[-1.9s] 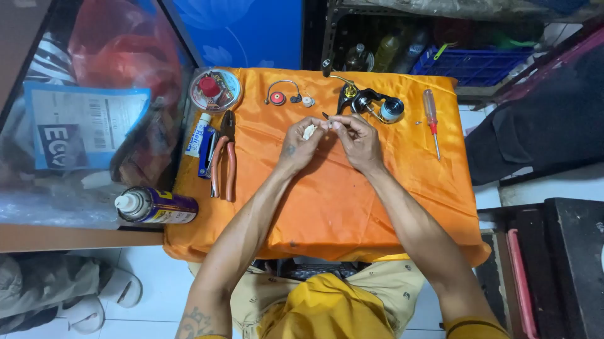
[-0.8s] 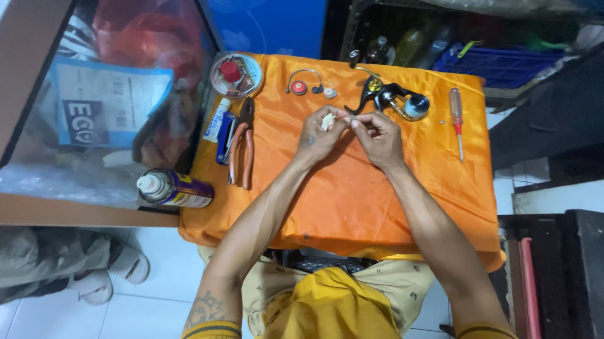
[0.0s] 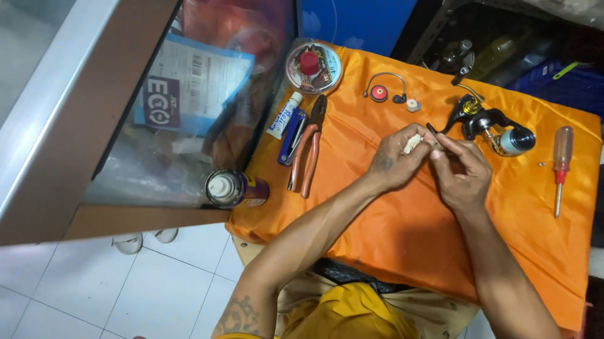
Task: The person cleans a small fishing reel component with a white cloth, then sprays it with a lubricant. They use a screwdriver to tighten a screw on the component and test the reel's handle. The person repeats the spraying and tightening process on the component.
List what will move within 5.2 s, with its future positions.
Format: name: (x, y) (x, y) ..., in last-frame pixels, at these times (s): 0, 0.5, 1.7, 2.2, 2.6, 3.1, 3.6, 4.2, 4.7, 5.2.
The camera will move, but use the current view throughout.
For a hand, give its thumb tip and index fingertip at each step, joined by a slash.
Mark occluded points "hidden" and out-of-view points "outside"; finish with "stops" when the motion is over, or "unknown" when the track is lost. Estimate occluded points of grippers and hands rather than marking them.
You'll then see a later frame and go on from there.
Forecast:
small white cloth: (412, 143) (413, 137) (323, 145) (319, 144) (320, 144) (321, 145) (319, 143) (323, 144) (326, 144) (398, 152)
tiny metal reel clip: (435, 146) hidden (346, 134) (343, 132) (344, 134) (345, 138) (345, 136) (344, 134) hidden hidden
left hand: (431, 144)/(435, 140) (429, 139)/(432, 135) (342, 134)/(342, 137) (340, 134)/(340, 137) (341, 135)/(340, 139) (341, 138)/(341, 138) (336, 135)/(339, 139) (340, 134)/(344, 137) (343, 134)/(348, 138) (412, 150)/(422, 150)
right hand: (434, 148)/(439, 136) (430, 149)/(438, 128) (350, 137)/(350, 128) (344, 137)/(344, 126) (349, 135)/(345, 130) (350, 136)/(346, 133) (346, 142)/(343, 127) (348, 137)/(348, 126) (352, 132)/(351, 122) (429, 153)/(427, 145)

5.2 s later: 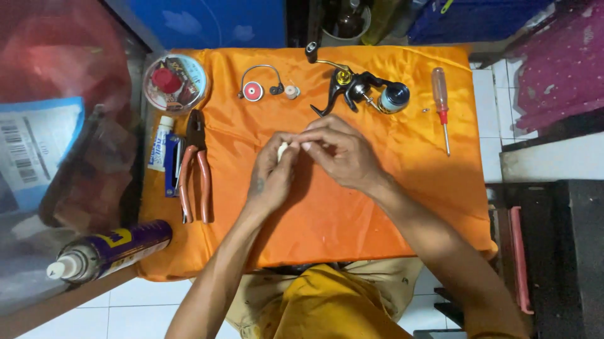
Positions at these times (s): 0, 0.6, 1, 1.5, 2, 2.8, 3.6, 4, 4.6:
small white cloth: (282, 150) (311, 130) (309, 126) (314, 129) (313, 128) (289, 122) (270, 111) (273, 111) (294, 118)
small white washer: (291, 90) (291, 90) (291, 90) (291, 90) (291, 90) (291, 90) (291, 88) (303, 95) (322, 105)
tiny metal reel clip: hidden hidden hidden (339, 120) hidden hidden hidden (293, 83) (293, 83)
left hand: (294, 143)/(304, 140) (332, 125)/(333, 128) (326, 119)/(330, 124) (340, 124)/(339, 120) (335, 124)/(335, 124) (284, 103)/(303, 111) (256, 94)/(269, 88) (258, 94)/(272, 90) (318, 105)/(316, 103)
right hand: (305, 144)/(298, 138) (340, 126)/(337, 109) (345, 120)/(339, 107) (348, 122)/(341, 112) (343, 125)/(342, 119) (332, 128)/(331, 115) (293, 99)/(302, 100) (309, 105)/(307, 99) (330, 103)/(325, 97)

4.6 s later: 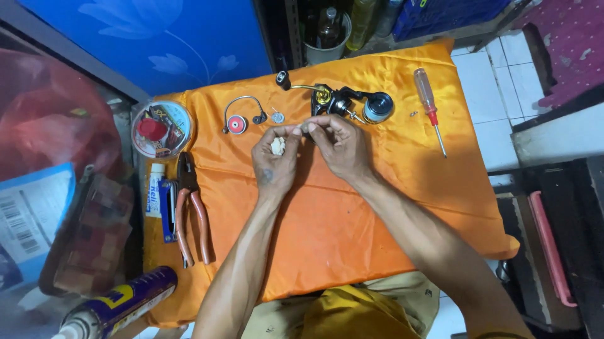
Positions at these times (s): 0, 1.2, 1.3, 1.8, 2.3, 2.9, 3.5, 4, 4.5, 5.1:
left hand: (299, 130)/(297, 127) (296, 127)/(297, 130) (291, 125)/(294, 128) (294, 126)/(298, 128) (293, 127)/(298, 129) (279, 141)/(292, 120) (295, 131)/(297, 130) (288, 128)/(294, 129) (299, 132)/(301, 131) (303, 133)/(303, 129)

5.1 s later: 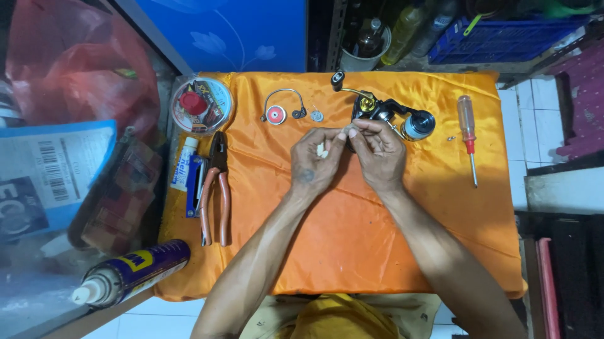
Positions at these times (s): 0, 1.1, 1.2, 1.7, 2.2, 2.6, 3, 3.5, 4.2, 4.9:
small white cloth: (322, 150) hidden hidden hidden (260, 135) (261, 133) (268, 134) (289, 132) (302, 138) (304, 137)
round red cap: (276, 114) (276, 114) (276, 114) (276, 114) (275, 116) (288, 118) (309, 130) (319, 129) (329, 128) (332, 130)
small white washer: (347, 130) (337, 135) (324, 136) (312, 120) hidden hidden hidden hidden hidden hidden
left hand: (344, 136)/(344, 132) (275, 117)/(289, 117) (257, 119)/(272, 110) (252, 118)/(256, 106) (233, 126)/(251, 108) (238, 120)/(257, 111) (248, 118)/(266, 112) (310, 120)/(317, 116) (323, 113)/(331, 111) (324, 117)/(334, 116)
right hand: (350, 130)/(354, 121) (343, 132)/(344, 123) (330, 134)/(331, 125) (319, 117)/(313, 112) (276, 129)/(273, 110) (288, 130)/(285, 108) (309, 142)/(306, 119) (315, 139)/(317, 115) (323, 135)/(333, 122) (325, 136)/(340, 123)

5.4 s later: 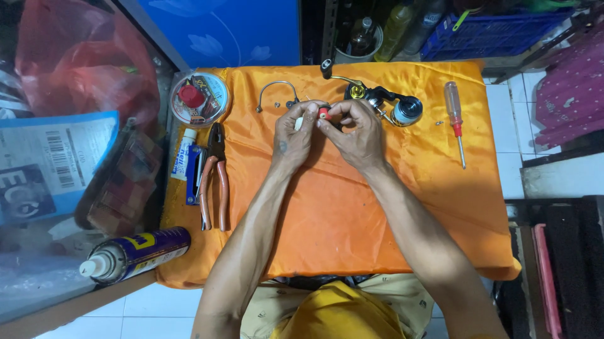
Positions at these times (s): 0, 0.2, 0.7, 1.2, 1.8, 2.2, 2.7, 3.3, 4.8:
small white cloth: (298, 123) (297, 123) (289, 121) (282, 119) hidden hidden hidden hidden hidden
lubricant spray can: (141, 254) (141, 254) (141, 254) (141, 254) (141, 254) (141, 254) (141, 254) (141, 254) (176, 245)
round red cap: (324, 114) (323, 117) (334, 109) (325, 107) (309, 117) (292, 120) stops
dark round reel knob: (323, 107) (323, 108) (309, 106) (279, 101) (271, 114) (264, 120) (268, 120) (301, 134) (310, 141)
left hand: (317, 105)/(327, 103) (315, 101)/(324, 101) (298, 96)/(306, 108) (262, 96)/(279, 100) (256, 94)/(273, 103) (254, 102)/(260, 105) (260, 102)/(265, 109) (283, 106)/(305, 115) (289, 114)/(323, 136)
right hand: (320, 120)/(332, 114) (320, 120)/(329, 118) (327, 112)/(331, 105) (327, 112)/(327, 102) (315, 123)/(314, 119) (311, 128)/(308, 125) (304, 136)/(301, 124) (303, 137)/(298, 124) (183, 278)/(174, 247)

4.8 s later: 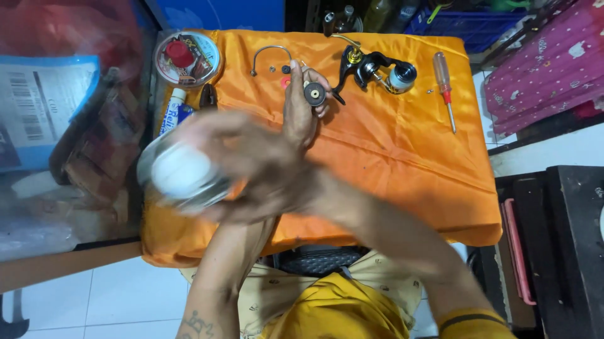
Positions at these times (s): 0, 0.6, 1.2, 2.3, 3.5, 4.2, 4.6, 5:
lubricant spray can: (187, 174) (359, 112) (356, 104) (355, 96) (359, 99) (359, 97) (325, 82) (122, 199)
dark round reel knob: (314, 94) (315, 94) (322, 91) (328, 91) (326, 90) (328, 92) (325, 92) (322, 91)
left hand: (294, 63)/(328, 89) (290, 63)/(324, 83) (299, 64)/(333, 84) (314, 65)/(336, 86) (311, 67)/(335, 81) (315, 65)/(335, 83) (327, 77)/(339, 80) (303, 65)/(330, 84)
right hand: (195, 213)/(199, 151) (346, 122)/(324, 73) (340, 119)/(321, 69) (350, 110)/(326, 65) (356, 116)/(332, 71) (358, 110)/(332, 67) (312, 101)/(311, 25) (119, 238)/(88, 170)

